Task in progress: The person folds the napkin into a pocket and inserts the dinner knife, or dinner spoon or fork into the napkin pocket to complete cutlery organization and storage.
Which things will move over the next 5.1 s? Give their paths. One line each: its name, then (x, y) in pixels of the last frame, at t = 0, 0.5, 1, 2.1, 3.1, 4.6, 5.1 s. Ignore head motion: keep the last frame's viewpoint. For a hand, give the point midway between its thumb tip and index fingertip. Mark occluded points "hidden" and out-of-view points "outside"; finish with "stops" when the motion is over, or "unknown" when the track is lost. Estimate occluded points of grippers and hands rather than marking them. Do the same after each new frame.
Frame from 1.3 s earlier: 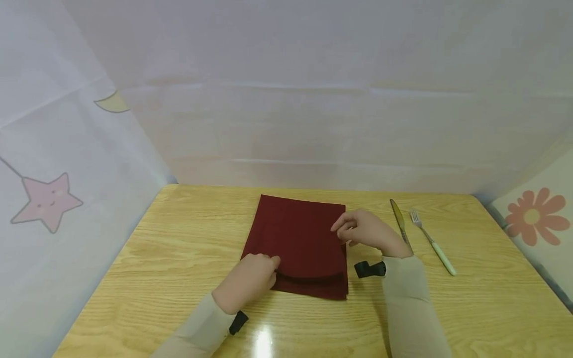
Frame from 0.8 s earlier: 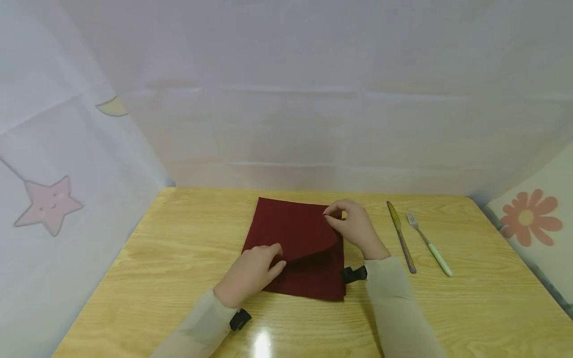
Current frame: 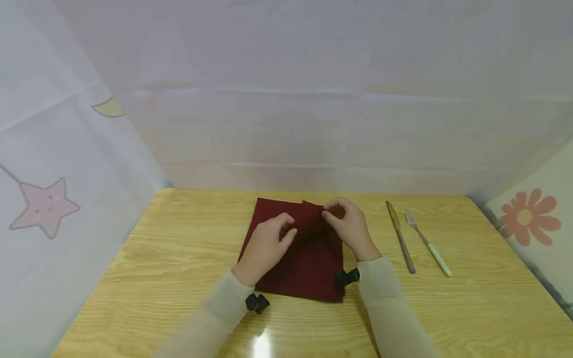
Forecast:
left hand: (289, 230) (265, 203) (255, 205) (274, 244) (239, 262) (250, 206) (253, 207)
right hand: (315, 212) (323, 203) (302, 212) (292, 219) (297, 218) (240, 289) (240, 286)

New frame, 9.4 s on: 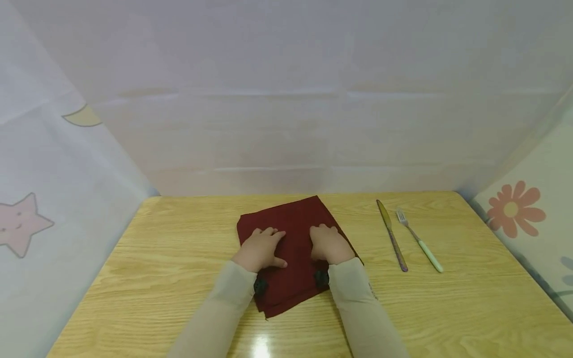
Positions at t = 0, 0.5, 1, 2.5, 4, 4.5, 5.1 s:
dark red cloth napkin: (296, 253) (298, 255) (298, 255) (300, 247) (298, 249) (297, 247) (289, 242)
left hand: (278, 249) (275, 257) (281, 252) (273, 253) (247, 263) (246, 276) (248, 276)
right hand: (304, 249) (302, 242) (304, 243) (298, 245) (317, 250) (313, 285) (312, 270)

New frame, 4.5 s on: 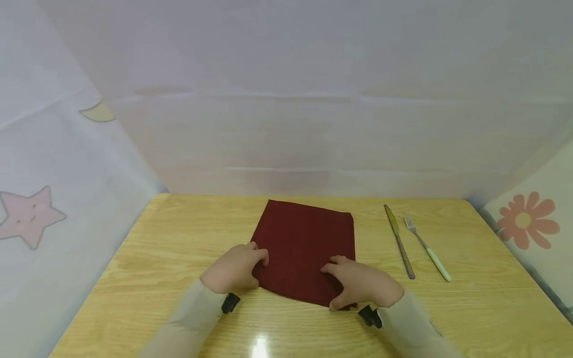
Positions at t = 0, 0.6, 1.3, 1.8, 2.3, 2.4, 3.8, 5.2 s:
dark red cloth napkin: (304, 250) (296, 244) (295, 231) stops
left hand: (252, 277) (254, 277) (249, 255) (250, 248) (237, 244) (241, 244) (243, 238) (277, 262)
right hand: (319, 289) (318, 273) (330, 259) (336, 245) (337, 239) (337, 241) (343, 236) (307, 258)

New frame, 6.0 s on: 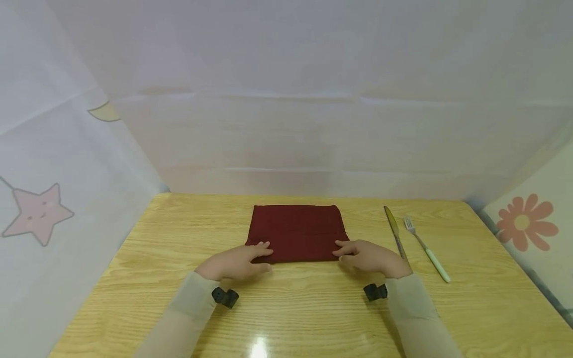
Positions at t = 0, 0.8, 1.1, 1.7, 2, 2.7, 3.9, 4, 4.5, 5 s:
dark red cloth napkin: (297, 234) (303, 252) (303, 252) (303, 253) (303, 252) (304, 253) (305, 253) (304, 253) (305, 252) (304, 242)
left hand: (266, 259) (260, 257) (253, 249) (252, 242) (255, 242) (258, 239) (258, 237) (257, 237) (258, 231) (247, 220)
right hand: (328, 258) (336, 256) (337, 249) (338, 246) (339, 243) (340, 251) (338, 245) (337, 240) (340, 234) (349, 226)

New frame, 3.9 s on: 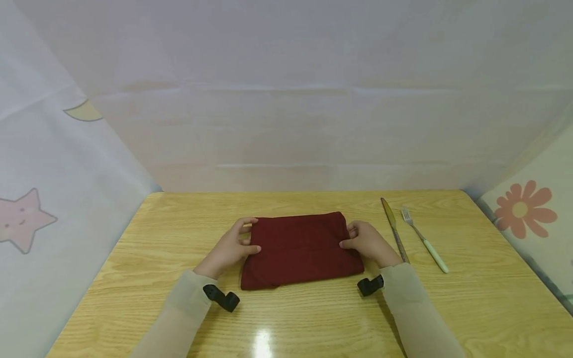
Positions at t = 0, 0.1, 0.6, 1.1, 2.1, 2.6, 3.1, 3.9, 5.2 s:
dark red cloth napkin: (301, 249) (300, 249) (301, 248) (299, 237) (298, 255) (299, 255) (297, 256) (299, 258) (293, 259)
left hand: (252, 234) (252, 234) (252, 229) (240, 217) (243, 258) (272, 262) (264, 265) (262, 272) (247, 248)
right hand: (335, 239) (333, 234) (336, 228) (345, 219) (343, 232) (314, 256) (311, 254) (328, 271) (272, 252)

